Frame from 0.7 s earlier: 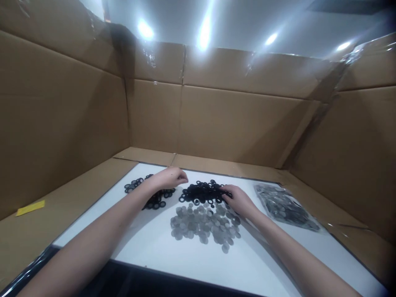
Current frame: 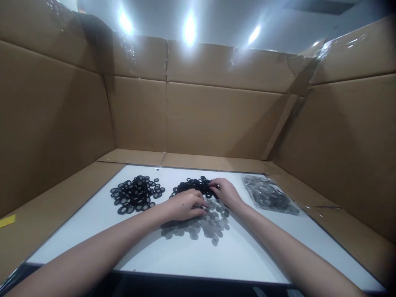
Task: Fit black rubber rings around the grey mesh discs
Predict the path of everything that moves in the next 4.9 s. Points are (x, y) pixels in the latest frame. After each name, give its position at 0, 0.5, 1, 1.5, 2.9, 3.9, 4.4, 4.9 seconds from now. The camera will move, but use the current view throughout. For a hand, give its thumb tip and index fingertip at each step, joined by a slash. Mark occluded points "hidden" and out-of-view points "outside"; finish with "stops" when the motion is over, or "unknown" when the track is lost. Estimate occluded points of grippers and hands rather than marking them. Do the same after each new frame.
black rubber ring: hidden (211, 184) (210, 182) (201, 186) stops
grey mesh disc: hidden hidden (208, 233) (199, 187) stops
left hand: (207, 216)/(211, 209) (207, 239)/(215, 234) (207, 233)/(210, 229) (199, 186)/(198, 188) (200, 190)/(198, 183) (199, 185)/(196, 181) (201, 187)/(199, 182) (200, 187)/(195, 184)
right hand: (213, 187)/(210, 186) (213, 186)/(209, 184) (211, 182)/(210, 179) (204, 188)/(203, 183) (204, 187)/(200, 184) stops

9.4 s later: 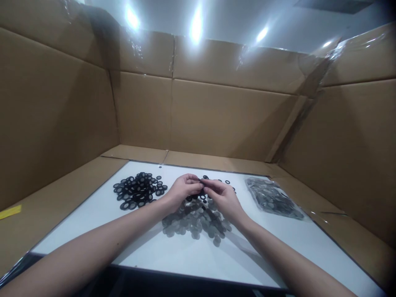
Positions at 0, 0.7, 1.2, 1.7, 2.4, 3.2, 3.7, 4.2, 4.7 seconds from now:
black rubber ring: (202, 183) (202, 183) (202, 183) (202, 184) (202, 184) (202, 187) (191, 180) hidden hidden
grey mesh disc: (202, 183) (202, 184) (202, 183) (202, 184) (202, 185) (202, 187) (191, 180) hidden hidden
left hand: (203, 186)/(200, 181) (203, 184)/(199, 179) (203, 185)/(199, 180) (203, 186)/(199, 180) (201, 182)/(199, 179) (205, 192)/(210, 184) (194, 184)/(198, 179) (179, 192)/(182, 189) (202, 218)/(205, 216)
right hand: (207, 188)/(201, 181) (207, 187)/(203, 181) (206, 189)/(202, 181) (205, 189)/(201, 182) (206, 186)/(203, 180) (207, 187)/(200, 184) (213, 184)/(210, 187) (212, 192)/(207, 185) (212, 193)/(211, 190)

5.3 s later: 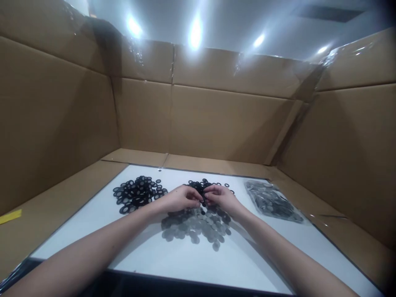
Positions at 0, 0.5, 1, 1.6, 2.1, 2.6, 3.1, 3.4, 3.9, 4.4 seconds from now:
grey mesh disc: (201, 200) (199, 196) (201, 193) (201, 191) (200, 192) (200, 191) (202, 189) stops
left hand: (201, 205)/(204, 201) (201, 195)/(199, 190) (201, 192)/(200, 189) (204, 193)/(200, 187) (203, 192)/(200, 187) (203, 193)/(199, 190) (202, 190)/(195, 185) stops
right hand: (205, 195)/(205, 192) (204, 196)/(203, 192) (205, 193)/(203, 191) (205, 191)/(203, 189) (204, 192)/(202, 188) (204, 193)/(203, 189) (207, 190)/(204, 186) (207, 190)/(204, 186) (205, 191)/(202, 187) (207, 189)/(201, 185)

